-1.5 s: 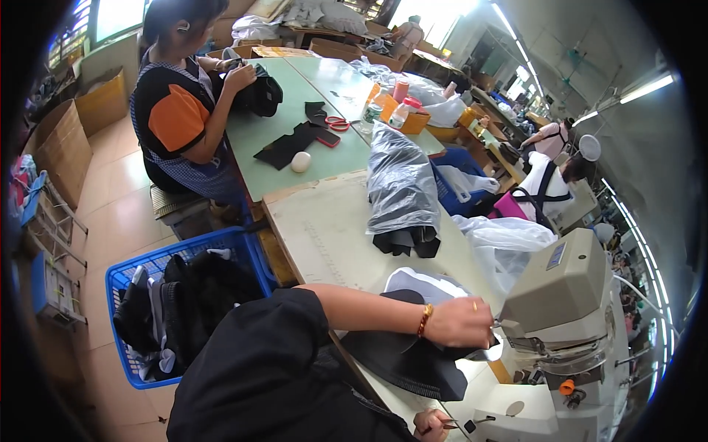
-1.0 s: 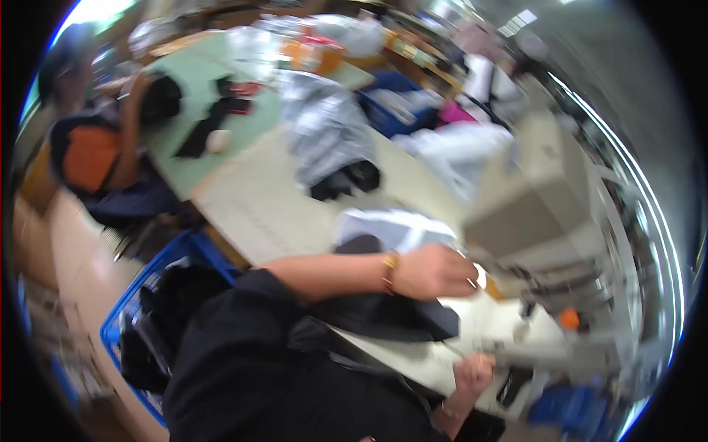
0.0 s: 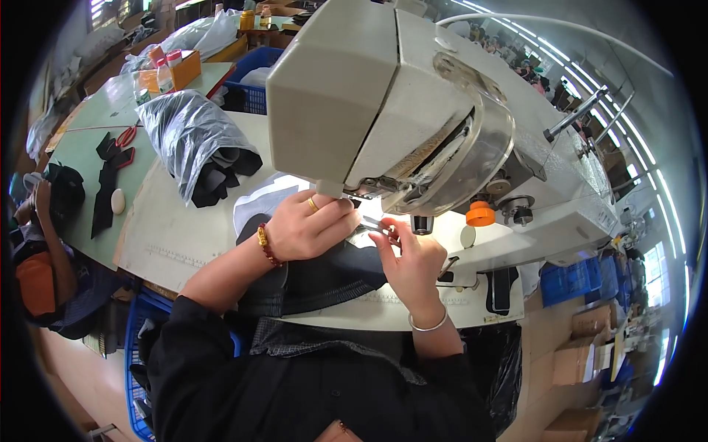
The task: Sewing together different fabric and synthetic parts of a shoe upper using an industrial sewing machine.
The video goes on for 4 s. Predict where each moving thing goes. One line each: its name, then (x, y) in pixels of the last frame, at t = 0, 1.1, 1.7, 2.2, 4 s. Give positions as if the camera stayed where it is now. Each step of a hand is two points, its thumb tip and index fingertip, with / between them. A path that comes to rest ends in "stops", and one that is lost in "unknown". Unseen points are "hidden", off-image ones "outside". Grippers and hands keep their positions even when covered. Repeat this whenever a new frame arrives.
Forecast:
metal thread snips: (378, 227) (391, 233) (366, 229) (394, 221) (406, 220)
left hand: (342, 223)/(354, 212) (344, 219)/(354, 210) (342, 201)/(342, 193) (352, 202)/(350, 191) (358, 202)/(348, 194)
right hand: (376, 235)/(390, 226) (368, 210)/(368, 207) (350, 210)/(357, 203) (373, 200)/(374, 201) (383, 201)/(381, 196)

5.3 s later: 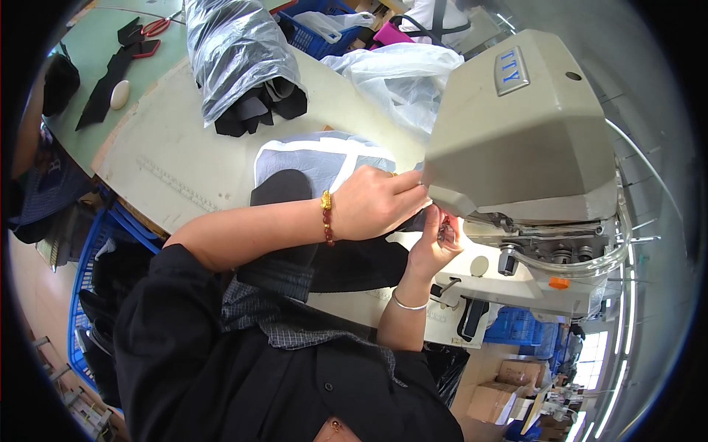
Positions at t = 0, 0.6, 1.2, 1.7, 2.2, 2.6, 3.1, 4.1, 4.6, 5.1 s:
metal thread snips: (446, 230) (420, 237) (394, 220) (389, 211) (405, 226) (399, 255) (399, 251) (449, 296) hidden hidden
left hand: (420, 206)/(414, 197) (423, 230)/(448, 226) (521, 201)/(520, 203) (532, 202)/(508, 209) (509, 204)/(483, 214) (470, 216)/(484, 208) (380, 168)/(386, 148) (397, 192)/(397, 180) (382, 201)/(380, 186) (388, 183)/(384, 170)
right hand: (433, 204)/(434, 202) (407, 214)/(420, 218) (395, 198)/(402, 196) (390, 192)/(397, 198) (407, 199)/(411, 201) (394, 236)/(402, 242) (390, 234)/(393, 236) (446, 276)/(449, 278) (586, 326)/(587, 317) (590, 330)/(588, 320)

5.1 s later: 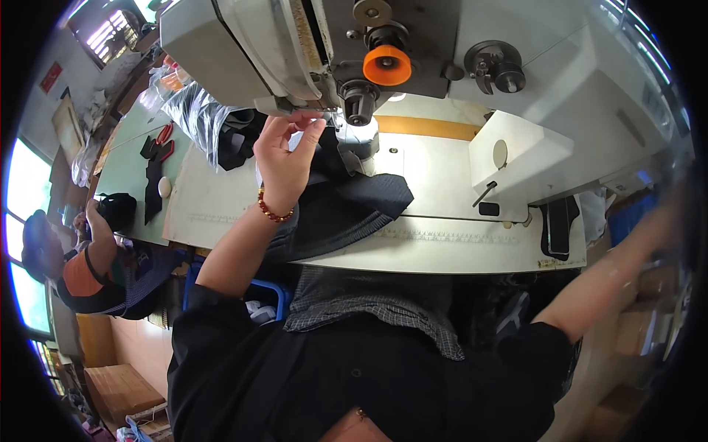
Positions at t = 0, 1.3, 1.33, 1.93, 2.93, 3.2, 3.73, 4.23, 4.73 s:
metal thread snips: hidden (379, 170) (384, 172) (381, 170) (383, 140) (383, 139) (388, 138) stops
left hand: (322, 128)/(310, 120) (334, 151)/(328, 144) (333, 153)/(326, 144) (339, 163)/(346, 159) (321, 119)/(319, 117) (314, 118)/(312, 117) stops
right hand: (686, 180)/(679, 167) (347, 164)/(345, 157) (350, 166)/(348, 161) (362, 168)/(358, 176) (360, 119)/(369, 125) (360, 117)/(361, 113) (366, 115)/(361, 105) (367, 116)/(362, 108) (366, 114)/(363, 115)

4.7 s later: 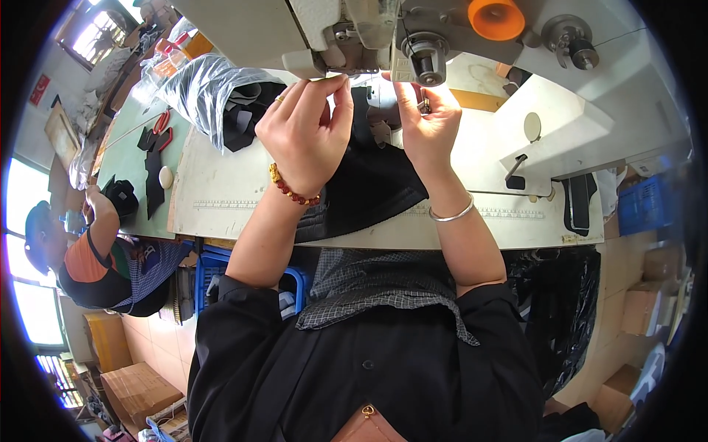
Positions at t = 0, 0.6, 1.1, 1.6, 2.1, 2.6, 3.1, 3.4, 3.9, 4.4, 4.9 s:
metal thread snips: (425, 105) (406, 97) (416, 127) (417, 117) (435, 118) (446, 121) (444, 118) (447, 118) (435, 119) (400, 147) (413, 155)
left hand: (342, 83)/(338, 85) (346, 77)/(342, 75) (365, 109)/(372, 98) (367, 105)/(365, 96) (370, 103)/(366, 90) (372, 103)/(366, 90) (373, 100)/(366, 89) (374, 101)/(367, 91) (375, 102)/(370, 82) (341, 87)/(337, 83) (341, 83)/(339, 71)
right hand: (397, 80)/(393, 82) (378, 76)/(385, 84) (385, 99)/(386, 96) (385, 100)/(389, 90) (404, 100)/(407, 97) (413, 102)/(416, 103) (412, 97)/(413, 97) (413, 97)/(417, 96) (406, 101)/(408, 104) (390, 124)/(392, 123) (394, 145)/(391, 141)

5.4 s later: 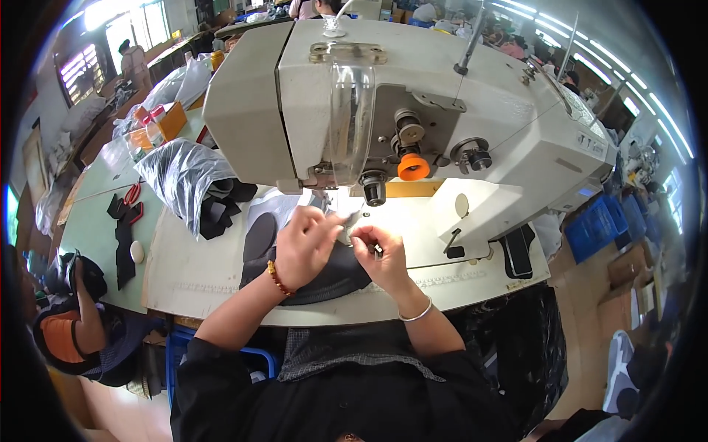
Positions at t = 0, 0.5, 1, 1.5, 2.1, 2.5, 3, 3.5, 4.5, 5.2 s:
metal thread snips: (374, 250) hidden hidden hidden (360, 217) (376, 238) (353, 254) (324, 239) (366, 248) (368, 258)
black and white fabric shoe upper: (304, 256) (304, 256) (304, 256) (304, 256) (304, 256) (304, 256) (286, 255) (288, 257) (290, 259) (289, 263)
left hand: (333, 227)/(337, 214) (341, 241)/(345, 233) (343, 237)/(347, 229) (346, 239)/(348, 232) (345, 241)/(345, 234) (347, 289)/(345, 271) (304, 232)/(292, 223) (283, 237)/(275, 224) (290, 245)/(290, 233) (283, 250)/(286, 248)
right hand: (353, 240)/(354, 238) (607, 191)/(604, 184) (619, 142)/(612, 145) (632, 174)/(633, 178) (364, 226)/(357, 215) (369, 247)/(369, 232) (350, 249)/(341, 245) (323, 245)/(324, 241) (357, 252)/(351, 254) (371, 262)/(375, 244)

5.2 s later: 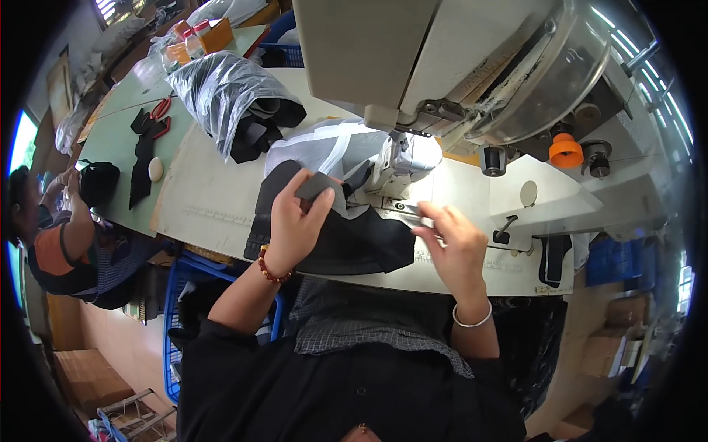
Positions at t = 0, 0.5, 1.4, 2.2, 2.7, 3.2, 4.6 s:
metal thread snips: (418, 220) (358, 193) (479, 242) stops
black and white fabric shoe upper: (332, 208) (332, 206) (325, 210) (334, 216) (434, 333) (521, 362) (563, 370)
left hand: (331, 192)/(334, 190) (314, 183)/(322, 180) (362, 224)/(354, 220) (322, 251)/(313, 210) (457, 317)/(459, 303) (551, 344)/(546, 339) (598, 341)/(593, 346)
right hand: (424, 227)/(434, 209) (361, 205)/(371, 190) (449, 257)/(472, 235) (353, 213)/(348, 209) (516, 289)/(498, 288) (573, 343)/(564, 334) (578, 375)/(577, 380)

